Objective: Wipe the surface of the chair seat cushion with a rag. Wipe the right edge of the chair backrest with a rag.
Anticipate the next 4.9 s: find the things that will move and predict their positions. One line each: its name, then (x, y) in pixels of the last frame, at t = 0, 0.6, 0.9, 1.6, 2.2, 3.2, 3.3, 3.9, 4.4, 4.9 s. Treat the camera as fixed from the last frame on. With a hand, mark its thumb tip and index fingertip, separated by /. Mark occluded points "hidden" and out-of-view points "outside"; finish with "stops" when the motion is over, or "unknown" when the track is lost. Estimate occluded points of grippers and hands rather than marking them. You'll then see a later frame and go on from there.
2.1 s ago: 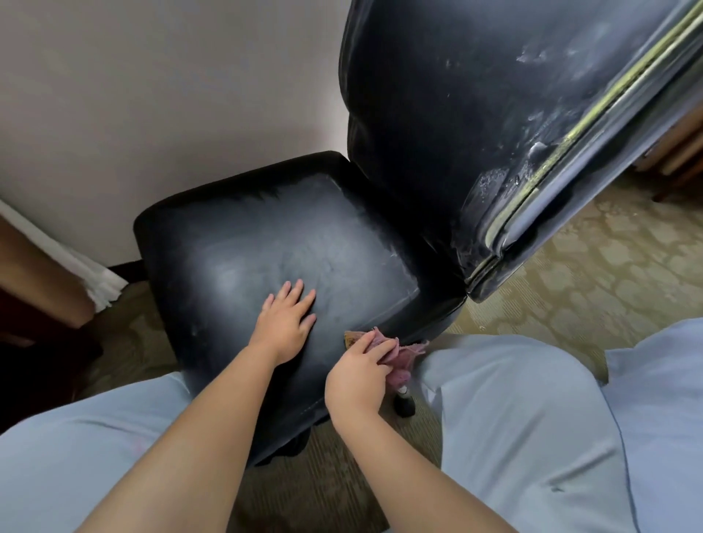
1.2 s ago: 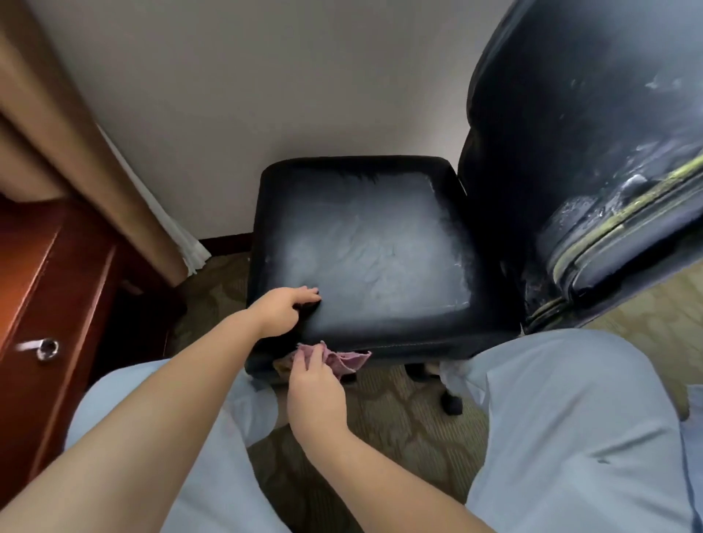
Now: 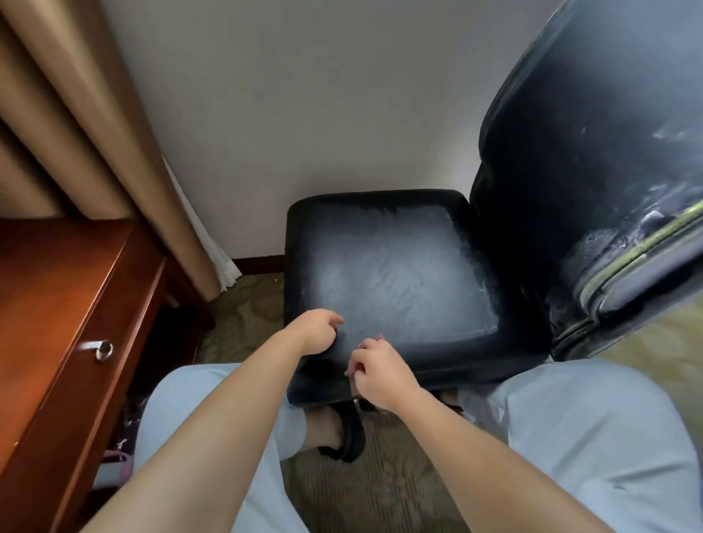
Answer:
pink rag: (354, 380) (475, 342) (507, 316) outside outside outside outside outside outside outside
black leather office chair: (505, 247) (598, 243) (598, 243) (598, 243) outside (696, 53) stops
left hand: (321, 331)/(341, 319) (401, 310)/(415, 298) (438, 281)/(454, 267) (612, 207)/(624, 185) outside outside outside outside outside outside
right hand: (356, 365)/(349, 372) (481, 316)/(465, 304) (510, 288)/(504, 269) outside outside outside outside outside outside outside

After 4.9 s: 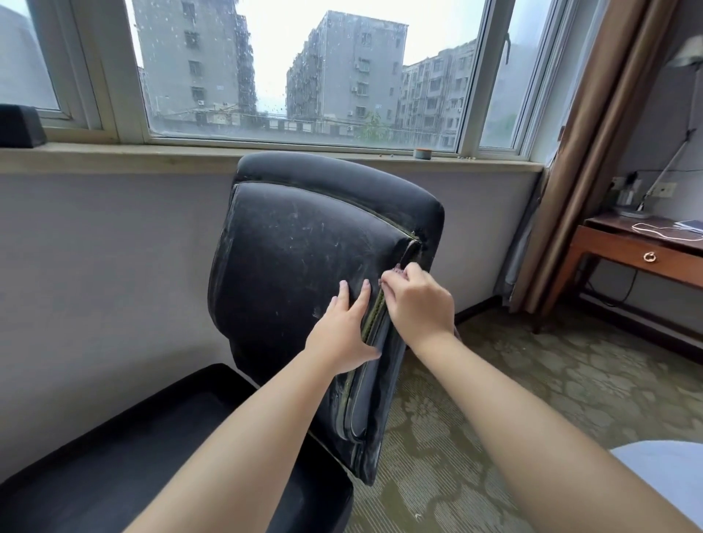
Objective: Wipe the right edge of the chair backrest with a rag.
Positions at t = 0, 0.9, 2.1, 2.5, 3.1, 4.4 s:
pink rag: (398, 273) hidden (450, 353) hidden hidden (447, 348)
left hand: (380, 349)/(368, 275) (367, 346)/(367, 276) (365, 349)/(359, 279) (366, 350)/(357, 279) (366, 353)/(359, 281) (336, 389)/(343, 297)
right hand: (389, 285)/(392, 286) (382, 299)/(386, 303) (381, 316)/(382, 319) (377, 319)/(379, 321) (386, 289)/(392, 290) (374, 323)/(379, 326)

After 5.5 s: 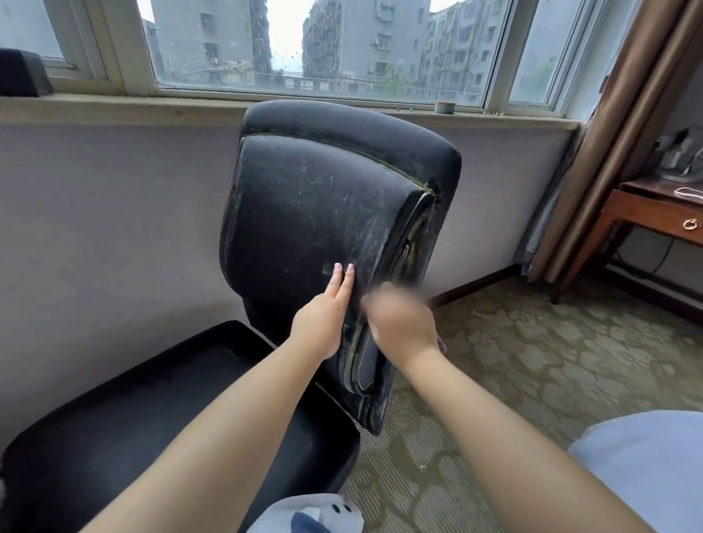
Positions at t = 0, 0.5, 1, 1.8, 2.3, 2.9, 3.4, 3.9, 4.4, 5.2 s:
pink rag: (440, 344) (435, 355) (429, 361) (454, 316) (490, 223) (501, 217) (490, 198) (463, 184) (463, 180) (427, 170)
black leather office chair: (299, 275) (298, 275) (297, 276) (298, 276) (301, 267) (300, 262) (297, 255) (290, 251) (285, 249) (279, 245)
left hand: (318, 323)/(348, 261) (321, 329)/(347, 266) (317, 334)/(346, 271) (336, 333)/(350, 265) (367, 273)/(381, 216) (397, 247)/(389, 197) (405, 237)/(394, 186) (405, 225)/(386, 176) (402, 230)/(384, 178) (386, 235)/(378, 182)
right hand: (377, 301)/(377, 311) (374, 334)/(372, 335) (374, 341)/(370, 343) (389, 279)/(390, 285) (431, 194)/(430, 192) (441, 184)/(434, 185) (426, 164)/(417, 162) (404, 146)/(398, 147) (401, 150)/(395, 148) (371, 133)/(364, 137)

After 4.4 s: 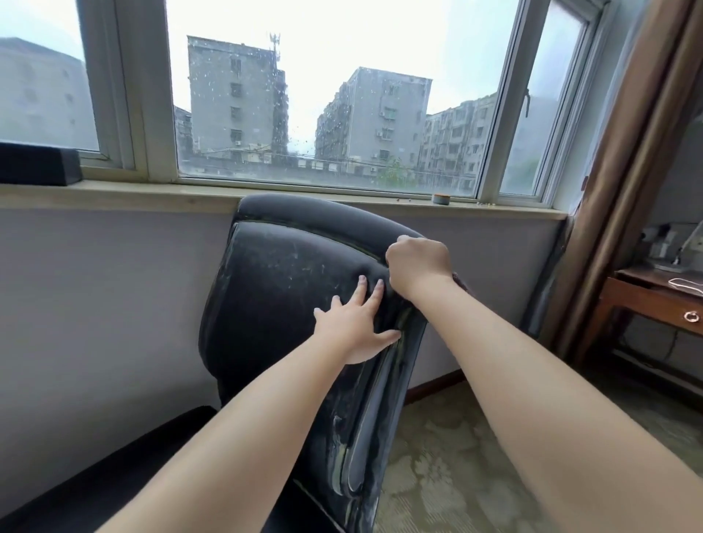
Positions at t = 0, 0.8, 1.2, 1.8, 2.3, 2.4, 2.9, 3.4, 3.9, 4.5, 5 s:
pink rag: (459, 284) (424, 270) (399, 271) (424, 289) (411, 330) (423, 313) (476, 393) (461, 394) (404, 350) stops
black leather office chair: (278, 346) (272, 340) (278, 346) (279, 350) (279, 354) (280, 354) (282, 358) (284, 358) (283, 355) (286, 359) (289, 358)
left hand: (400, 331)/(381, 277) (382, 335)/(376, 280) (388, 340)/(376, 283) (382, 360)/(377, 289) (367, 363)/(385, 299) (366, 362)/(386, 298) (371, 375)/(384, 303) (373, 375)/(384, 303) (372, 374)/(384, 303) (374, 383)/(383, 306) (381, 396)/(377, 310)
right hand: (398, 252)/(393, 249) (370, 235)/(364, 237) (406, 262)/(402, 261) (430, 287)/(426, 286) (414, 331)/(415, 328) (425, 311)/(426, 312) (412, 338)/(413, 340) (404, 335)/(404, 335) (405, 342)/(404, 340) (402, 352)/(402, 342) (413, 333)/(412, 333)

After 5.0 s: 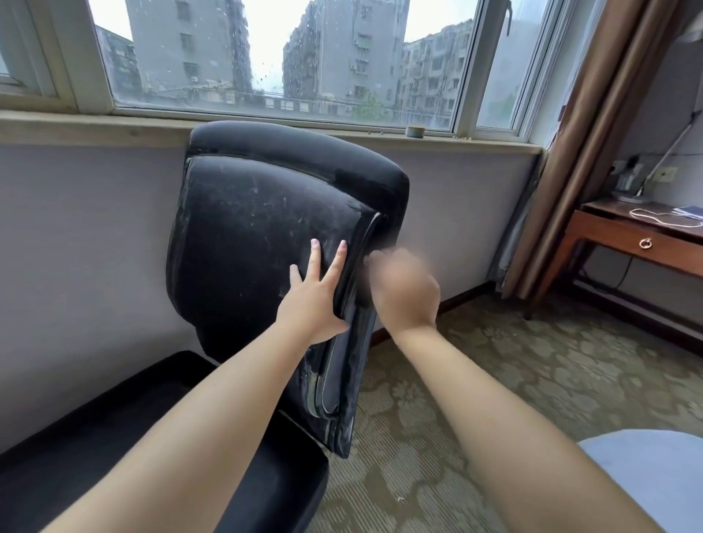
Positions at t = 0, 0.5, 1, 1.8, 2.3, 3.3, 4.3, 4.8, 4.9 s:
pink rag: (368, 275) (358, 312) (358, 324) (352, 351) (343, 378) (348, 371) (337, 416) (351, 325) (359, 297)
left hand: (348, 322)/(342, 239) (347, 319)/(340, 240) (349, 354)/(335, 255) (317, 378)/(325, 273) (321, 381)/(319, 280) (329, 387)/(312, 293) (323, 397)/(308, 302) (290, 386)/(315, 294) (297, 367)/(317, 281)
right hand: (378, 260)/(377, 260) (361, 319)/(366, 318) (365, 317)/(362, 314) (357, 339)/(354, 331) (343, 378)/(345, 373) (343, 376)/(341, 359) (338, 434)/(338, 418) (351, 327)/(354, 321) (358, 295)/(359, 290)

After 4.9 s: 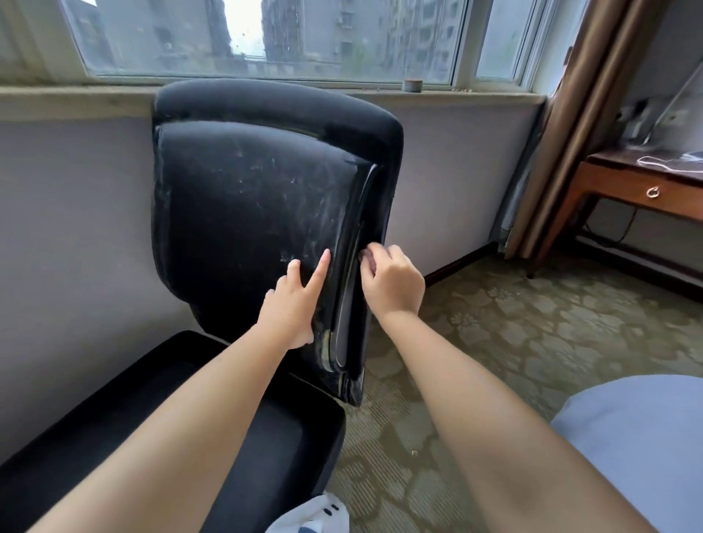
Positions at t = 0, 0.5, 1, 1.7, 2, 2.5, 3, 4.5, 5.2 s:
pink rag: (368, 262) (366, 276) (374, 247) (367, 274) (356, 283) (355, 279) (355, 301) (343, 313) (339, 327)
left hand: (311, 334)/(325, 247) (317, 315)/(332, 215) (310, 316)/(333, 216) (312, 314)/(332, 218) (315, 312)/(330, 220) (316, 318)/(330, 227) (309, 321)/(330, 229) (285, 326)/(322, 250) (290, 338)/(314, 263)
right hand: (367, 259)/(368, 254) (364, 225)/(360, 209) (373, 228)/(367, 219) (365, 271)/(360, 266) (353, 294)/(352, 284) (350, 269)/(350, 270) (351, 287)/(351, 291) (331, 295)/(339, 300) (330, 317)/(339, 326)

